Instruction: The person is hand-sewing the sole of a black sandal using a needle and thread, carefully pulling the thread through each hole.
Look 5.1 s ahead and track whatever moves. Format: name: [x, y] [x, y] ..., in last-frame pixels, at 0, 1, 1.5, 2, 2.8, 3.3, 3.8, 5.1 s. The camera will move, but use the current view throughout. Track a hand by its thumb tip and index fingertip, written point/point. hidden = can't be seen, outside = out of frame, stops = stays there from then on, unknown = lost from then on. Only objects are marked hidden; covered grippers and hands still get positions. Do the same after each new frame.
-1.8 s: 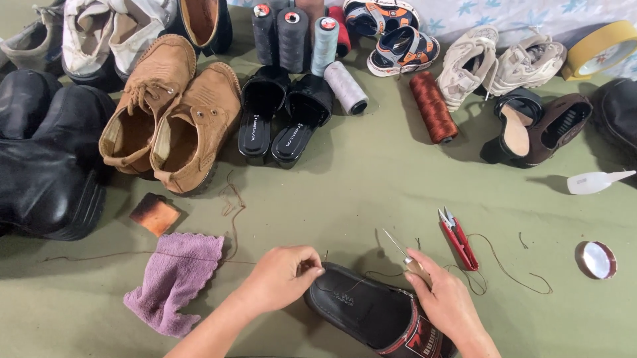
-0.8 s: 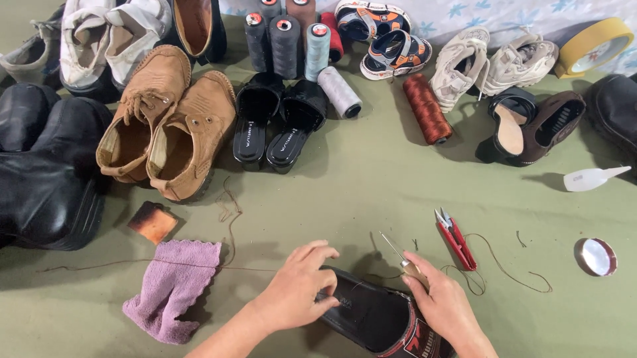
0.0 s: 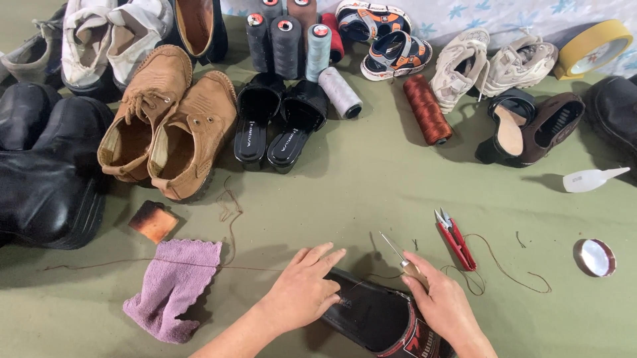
black slide sandal with red-trimmed strap: [376, 317] [370, 316] [366, 300] [366, 300] [362, 291] [361, 291] [363, 293] [370, 299]
wooden-handled stitching awl: [410, 267] [409, 267] [423, 246] stops
long brown sewing thread: [340, 295] [312, 262] [317, 298] [311, 284] [306, 272] [282, 259] [304, 262] [306, 261]
left hand: [341, 297]/[329, 299] [311, 261]/[303, 268] [300, 290]/[300, 292] [279, 279]/[282, 283] [295, 243]/[295, 252] [256, 228]/[257, 234] [299, 258]/[293, 274] [299, 233]/[300, 244]
right hand: [408, 279]/[406, 254] [405, 279]/[406, 253] [330, 326]/[342, 334] unknown

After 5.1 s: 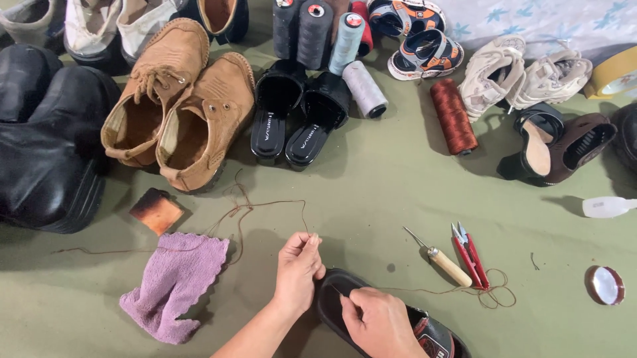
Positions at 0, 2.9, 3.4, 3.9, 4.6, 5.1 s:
black slide sandal with red-trimmed strap: [390, 316] [389, 328] [406, 339] [376, 309] [412, 336] [411, 346]
left hand: [315, 236]/[316, 248] [298, 304]/[300, 313] [275, 297]/[267, 310] [217, 283]/[211, 275] [131, 236]/[97, 217] [305, 315]/[305, 311]
right hand: [346, 300]/[366, 316] [341, 291]/[364, 306] [342, 305]/[361, 316] [327, 301]/[357, 312] [341, 308]/[354, 315] [347, 308]/[358, 318]

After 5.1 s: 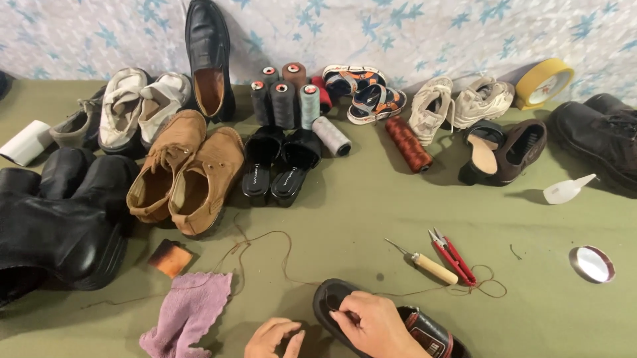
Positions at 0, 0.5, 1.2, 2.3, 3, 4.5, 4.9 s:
wooden-handled stitching awl: [423, 263] [423, 263] [423, 263] [358, 327] stops
left hand: [301, 328]/[303, 327] [324, 311]/[311, 287] [324, 300]/[324, 296] [322, 301]/[319, 287] [323, 302]/[319, 288] [322, 304]/[318, 290] [323, 305]/[317, 296]
right hand: [336, 313]/[347, 321] [355, 340]/[362, 339] [462, 266]/[463, 262] [363, 339]/[355, 310] [371, 329]/[363, 310] [366, 329]/[360, 307] [362, 329]/[357, 307]

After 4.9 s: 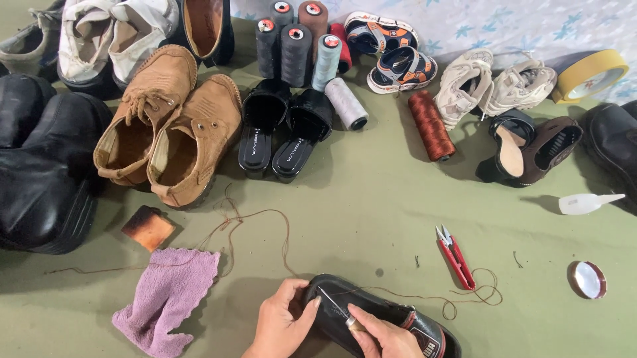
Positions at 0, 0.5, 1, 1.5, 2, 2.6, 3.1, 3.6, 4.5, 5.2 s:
black slide sandal with red-trimmed strap: [380, 317] [379, 309] [379, 307] [381, 314] [382, 319] [373, 336] stops
wooden-handled stitching awl: [354, 324] [348, 320] [341, 315] [337, 312] [333, 308] [337, 352] [334, 353] [339, 351] [346, 347] [348, 349]
long brown sewing thread: [298, 276] [298, 276] [298, 276] [298, 276] [298, 276] [282, 308] [288, 301] [298, 294] [302, 308] [292, 294]
left hand: [316, 301]/[311, 290] [314, 301]/[311, 290] [313, 302]/[311, 289] [312, 303]/[311, 290] [311, 303]/[310, 292] [279, 310]/[290, 328] [287, 300]/[289, 294] [295, 294]/[300, 294] [302, 308]/[302, 315] [289, 297]/[293, 295]
right hand: [355, 330]/[351, 305] [352, 325]/[343, 300] [344, 323]/[336, 299] [338, 314]/[330, 296] [335, 312]/[328, 294] [342, 357]/[330, 339] outside/[328, 339] outside/[331, 339] [350, 354]/[336, 338] [353, 357]/[341, 336]

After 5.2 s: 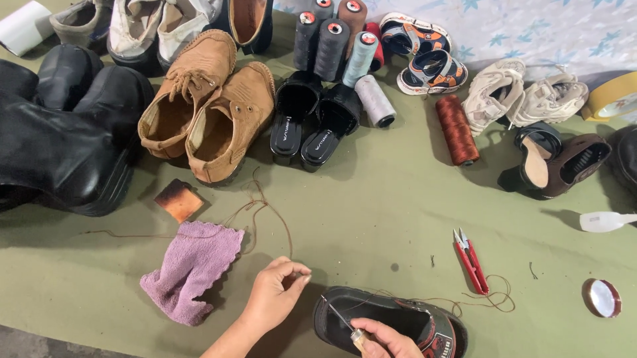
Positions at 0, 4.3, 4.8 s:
wooden-handled stitching awl: [358, 336] [380, 356] [382, 350]
long brown sewing thread: [310, 275] [338, 307] [346, 311]
left hand: [306, 278]/[310, 277] [326, 316]/[345, 316] [329, 316]/[347, 321]
right hand: [364, 343]/[352, 322] outside/[381, 336] outside/[383, 330]

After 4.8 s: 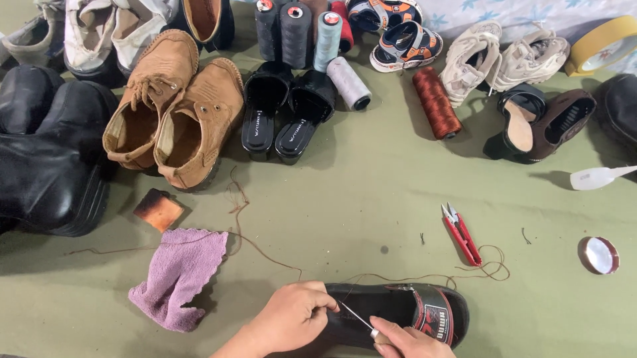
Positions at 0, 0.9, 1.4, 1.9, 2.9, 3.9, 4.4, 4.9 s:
wooden-handled stitching awl: [377, 335] [416, 279] [419, 270] [424, 255] [433, 227] stops
long brown sewing thread: [333, 302] [333, 292] [336, 291] [315, 261] [306, 283] [306, 267] stops
left hand: [318, 309]/[336, 311] [334, 304]/[319, 301] [337, 293]/[329, 297] [306, 258]/[306, 265] [298, 284]/[302, 291] [301, 257]/[301, 271] stops
right hand: [385, 345]/[376, 316] [415, 291]/[415, 264] [418, 283]/[416, 255] [365, 285]/[366, 248] [542, 284]/[562, 275] [349, 319]/[361, 321] [348, 304]/[357, 308] [363, 320]/[370, 322]

